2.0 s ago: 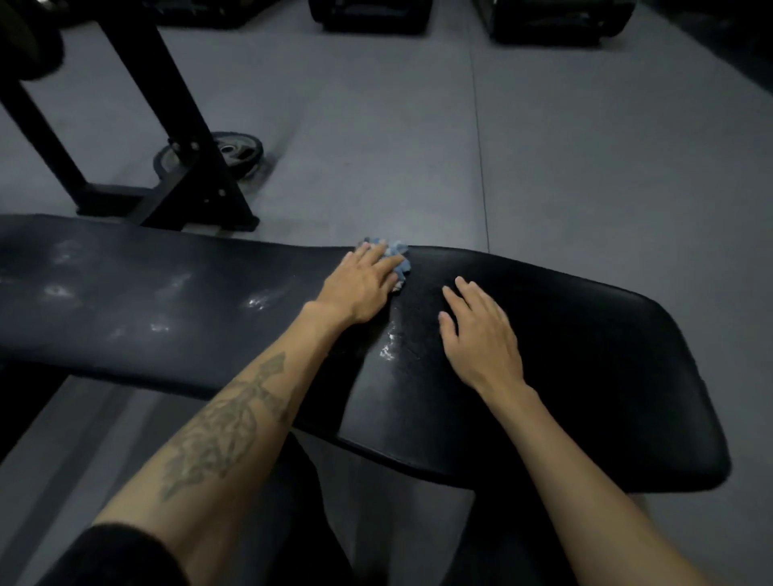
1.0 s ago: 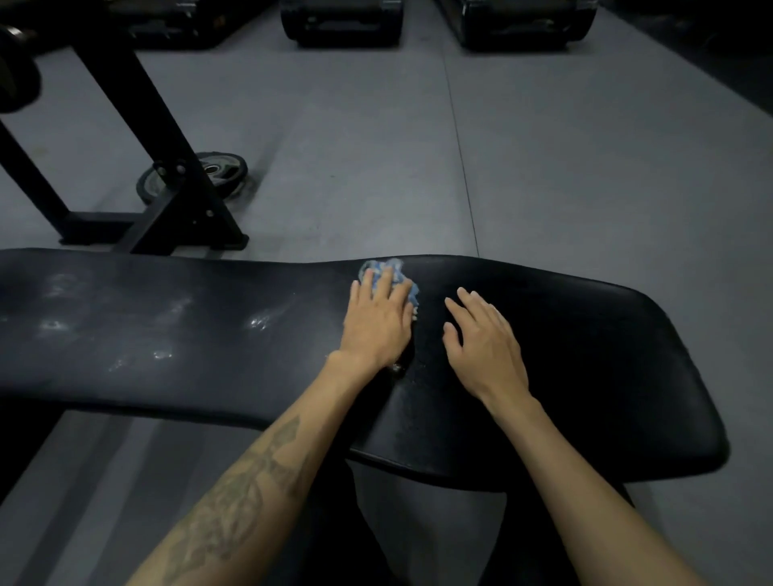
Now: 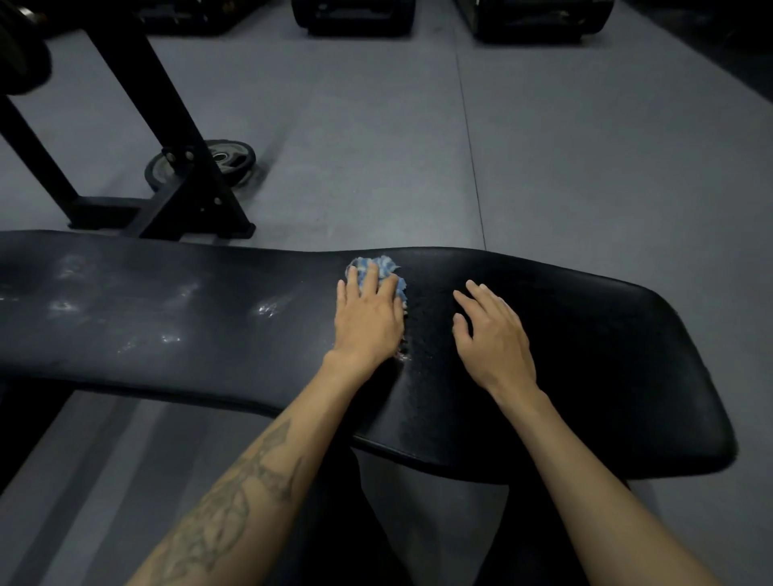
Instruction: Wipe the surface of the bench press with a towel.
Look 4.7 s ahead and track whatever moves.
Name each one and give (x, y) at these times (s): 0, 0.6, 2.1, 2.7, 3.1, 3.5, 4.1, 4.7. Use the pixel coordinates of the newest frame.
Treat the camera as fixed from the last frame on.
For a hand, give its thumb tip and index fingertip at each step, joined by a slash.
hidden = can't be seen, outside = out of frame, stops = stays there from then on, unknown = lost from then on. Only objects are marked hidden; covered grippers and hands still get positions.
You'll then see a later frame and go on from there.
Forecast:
blue and white towel: (378, 277) (403, 302) (394, 353) (380, 359) (368, 361) (318, 356) (290, 338) (314, 329)
left hand: (394, 293)/(390, 273) (411, 329)/(412, 308) (393, 390)/(398, 358) (397, 402)/(398, 367) (377, 407)/(381, 372) (338, 390)/(331, 361) (294, 367)/(296, 343) (329, 358)/(329, 332)
right hand: (461, 314)/(462, 289) (461, 316)/(462, 290) (461, 316)/(463, 290) (462, 318)/(462, 293) (424, 315)/(425, 290) (379, 310)/(386, 288) (378, 312)/(385, 287) (366, 307)/(372, 285)

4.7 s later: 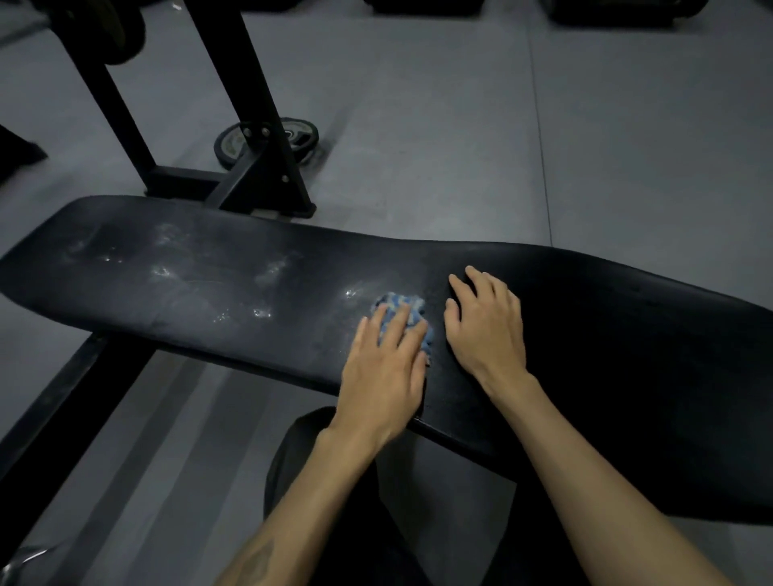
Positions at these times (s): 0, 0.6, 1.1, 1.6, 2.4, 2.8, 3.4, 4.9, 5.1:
blue and white towel: (403, 319) (395, 301) (389, 291) (414, 291) (405, 256) (415, 247) (435, 250) (355, 238) (369, 249)
left hand: (419, 350)/(416, 323) (405, 327)/(405, 300) (415, 318)/(406, 290) (427, 320)/(426, 293) (412, 278)/(410, 256) (425, 264)/(421, 243) (447, 272)/(445, 253) (358, 248)/(361, 228) (381, 272)/(380, 248)
right hand: (454, 302)/(461, 278) (456, 300)/(461, 276) (456, 300)/(461, 277) (456, 302)/(461, 278) (457, 301)/(461, 278) (457, 301)/(461, 279) (457, 300)/(461, 279) (410, 280)/(424, 259) (410, 282)/(424, 260)

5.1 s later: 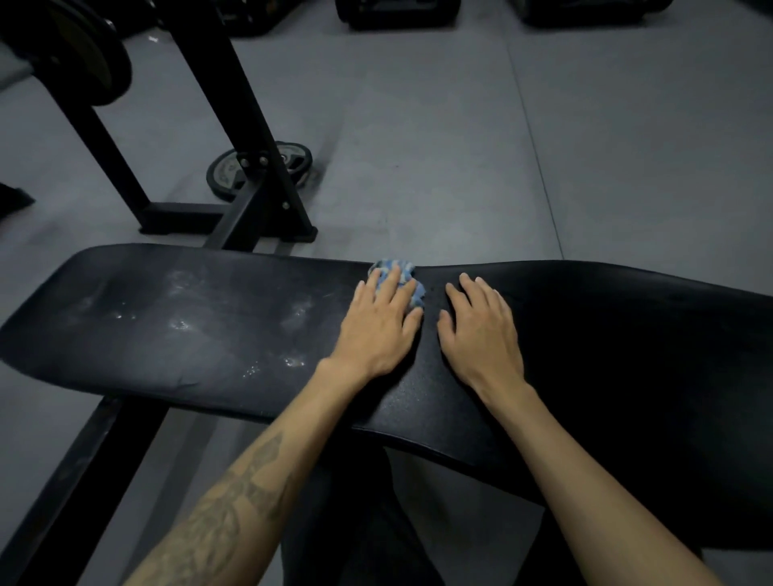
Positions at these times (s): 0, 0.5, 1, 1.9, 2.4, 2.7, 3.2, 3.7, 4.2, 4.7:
blue and white towel: (397, 280) (390, 287) (377, 288) (399, 335) (373, 336) (375, 350) (319, 347) (325, 348) (327, 330) (314, 309)
left hand: (414, 305)/(408, 277) (400, 311)/(397, 284) (394, 316)/(386, 288) (409, 374)/(407, 340) (382, 371)/(380, 336) (381, 389)/(380, 352) (334, 379)/(333, 346) (337, 386)/(341, 351) (334, 362)/(336, 329) (334, 331)/(328, 303)
right hand: (447, 312)/(456, 286) (446, 312)/(455, 285) (447, 311)/(455, 285) (448, 312)/(456, 285) (447, 310)/(456, 284) (448, 314)/(455, 289) (418, 311)/(429, 285) stops

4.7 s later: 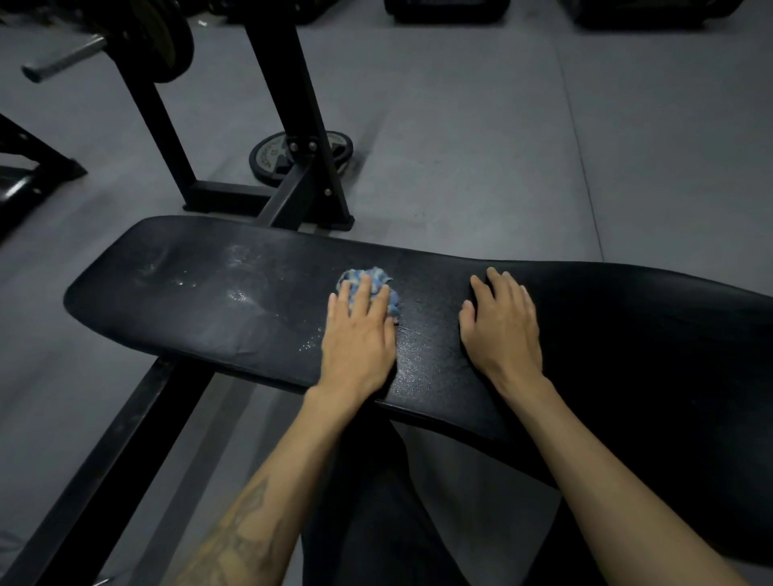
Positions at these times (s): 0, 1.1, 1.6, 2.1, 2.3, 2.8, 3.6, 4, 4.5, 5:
blue and white towel: (370, 292) (392, 256) (412, 256) (392, 245) (362, 242) (346, 238) (346, 253) (348, 265) (353, 298) (329, 301)
left hand: (389, 316)/(382, 287) (409, 275)/(401, 248) (420, 272)/(417, 247) (396, 256)/(394, 236) (363, 253)/(362, 232) (353, 250)/(350, 231) (365, 276)/(359, 250) (365, 291)/(363, 268) (359, 329)/(364, 300) (341, 332)/(338, 303)
right hand: (470, 304)/(482, 278) (465, 308)/(476, 281) (468, 308)/(478, 283) (425, 297)/(437, 270) (404, 295)/(418, 270) stops

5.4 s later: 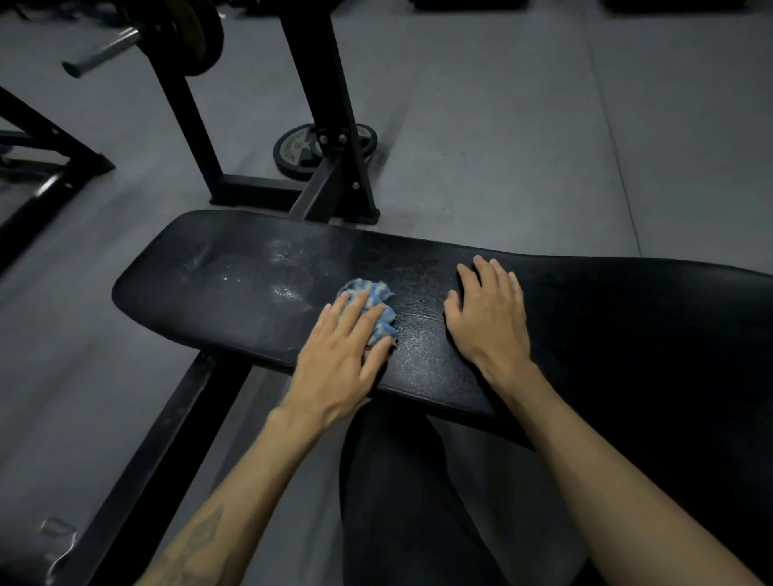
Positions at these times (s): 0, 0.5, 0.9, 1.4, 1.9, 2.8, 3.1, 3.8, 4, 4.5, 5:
blue and white towel: (371, 306) (369, 315) (366, 324) (355, 327) (349, 326) (318, 320) (305, 311) (296, 290) (326, 301) (316, 275) (332, 266)
left hand: (387, 340)/(377, 310) (390, 344)/(382, 318) (380, 354)/(379, 325) (361, 356)/(363, 330) (356, 356)/(359, 331) (328, 355)/(330, 323) (317, 341)/(319, 313) (308, 315)/(307, 290) (336, 335)/(342, 306) (329, 298)/(331, 274) (344, 290)/(348, 265)
right hand: (455, 292)/(467, 266) (455, 291)/(467, 266) (423, 290)/(425, 255) (392, 298)/(402, 270) (366, 297)/(370, 272) (369, 298)/(375, 275) stops

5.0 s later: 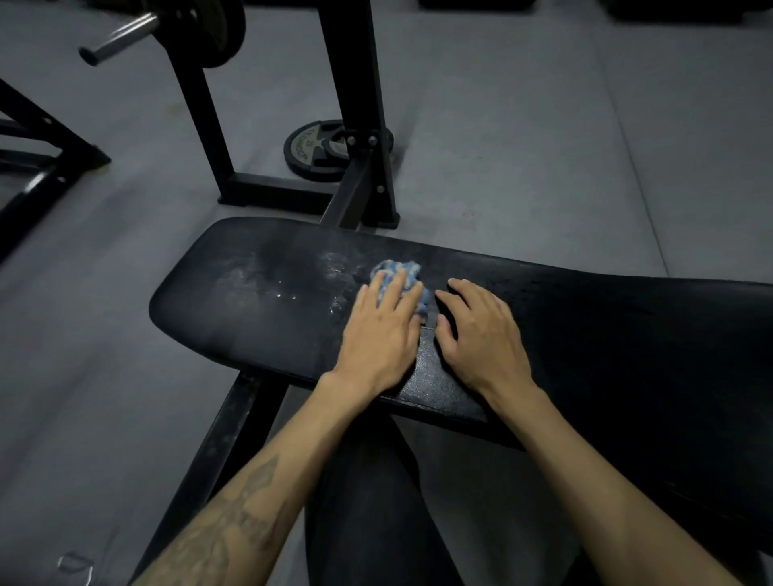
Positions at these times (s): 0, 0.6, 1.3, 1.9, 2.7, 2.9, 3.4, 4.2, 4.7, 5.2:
blue and white towel: (400, 284) (392, 254) (403, 241) (416, 253) (403, 248) (370, 235) (347, 233) (342, 240) (353, 264) (357, 289)
left hand: (417, 311)/(412, 282) (405, 274)/(399, 248) (413, 259)/(411, 233) (424, 276)/(426, 248) (410, 270)/(412, 242) (378, 254)/(375, 229) (357, 250)/(353, 227) (352, 258)/(350, 233) (366, 290)/(366, 260) (358, 322)/(369, 292)
right hand: (446, 318)/(446, 294) (446, 318)/(445, 295) (445, 316)/(444, 294) (446, 317)/(444, 295) (414, 299)/(433, 271) (411, 299)/(431, 274) (408, 300)/(423, 277) (400, 305)/(410, 280) stops

